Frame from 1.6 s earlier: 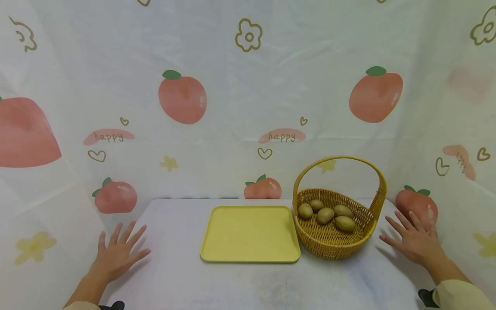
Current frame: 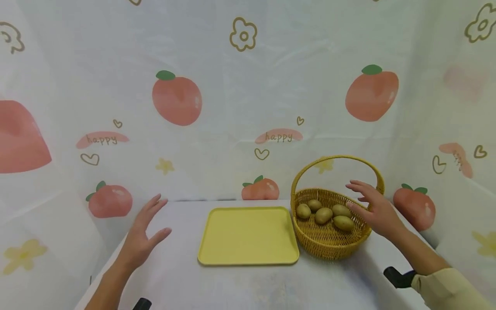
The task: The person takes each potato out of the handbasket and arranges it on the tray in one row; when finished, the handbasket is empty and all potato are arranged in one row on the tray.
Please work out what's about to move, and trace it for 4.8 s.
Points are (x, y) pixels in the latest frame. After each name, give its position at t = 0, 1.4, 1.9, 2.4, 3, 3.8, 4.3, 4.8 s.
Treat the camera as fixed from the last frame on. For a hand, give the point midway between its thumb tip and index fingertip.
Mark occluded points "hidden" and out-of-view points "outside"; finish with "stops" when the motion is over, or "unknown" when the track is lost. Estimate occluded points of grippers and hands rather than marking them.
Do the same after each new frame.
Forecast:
brown potato: (314, 205) (314, 205) (314, 205) (309, 207) (307, 201) (307, 202) (309, 201) (304, 212)
left hand: (164, 216) (197, 238) (200, 245) (200, 249) stops
right hand: (347, 196) (312, 198) (309, 205) (309, 210) (308, 199) (303, 201) (305, 198) (296, 215)

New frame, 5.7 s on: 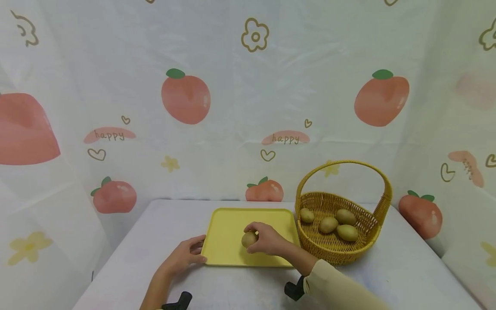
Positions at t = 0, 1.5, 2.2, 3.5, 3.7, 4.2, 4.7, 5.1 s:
brown potato: (250, 239) (212, 243) stops
right hand: (244, 245) (208, 243) (231, 246) (304, 209) (308, 203) (305, 204) (300, 215) (301, 221)

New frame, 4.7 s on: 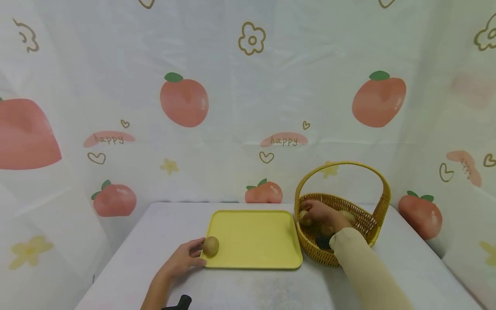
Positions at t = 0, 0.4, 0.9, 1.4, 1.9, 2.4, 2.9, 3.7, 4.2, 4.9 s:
pale yellow-brown potato: (305, 217) (304, 219) (306, 214) (308, 216) (293, 234) (265, 238) (242, 238) (227, 245) stops
right hand: (299, 217) (301, 222) (302, 218) (303, 219) (286, 237) (258, 240) (236, 240) (221, 246) (223, 248) (247, 244)

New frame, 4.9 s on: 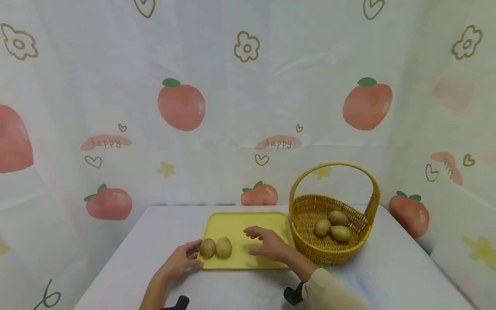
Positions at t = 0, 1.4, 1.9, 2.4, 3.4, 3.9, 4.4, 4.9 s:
oblong brown potato: (322, 228) (322, 228) (318, 225) (312, 225) (312, 214) (295, 229) (266, 241) (245, 243)
right hand: (243, 244) (308, 205) (308, 215) (307, 227) (304, 218) (287, 231) (257, 244) (237, 242)

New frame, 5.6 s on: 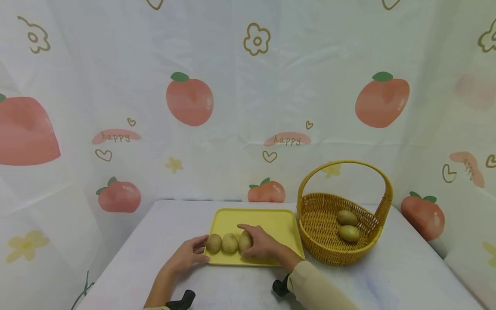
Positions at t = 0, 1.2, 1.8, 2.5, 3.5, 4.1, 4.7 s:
right hand: (236, 243) (239, 243) (239, 243) (255, 237) (315, 208) (334, 223) (332, 239)

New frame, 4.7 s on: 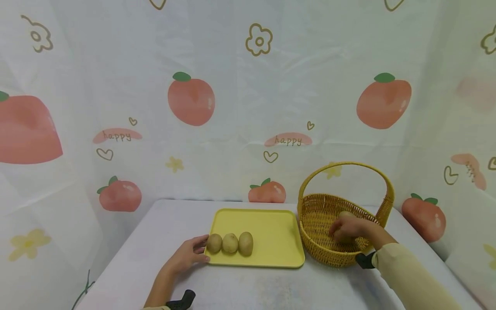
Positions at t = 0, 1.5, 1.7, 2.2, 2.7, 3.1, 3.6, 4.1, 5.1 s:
yellowish oval potato: (344, 235) (297, 221) (286, 224) (267, 234) (260, 243) stops
right hand: (333, 240) (289, 224) (277, 227) (259, 237) (255, 245) (253, 246) (260, 242) (285, 228) (326, 204)

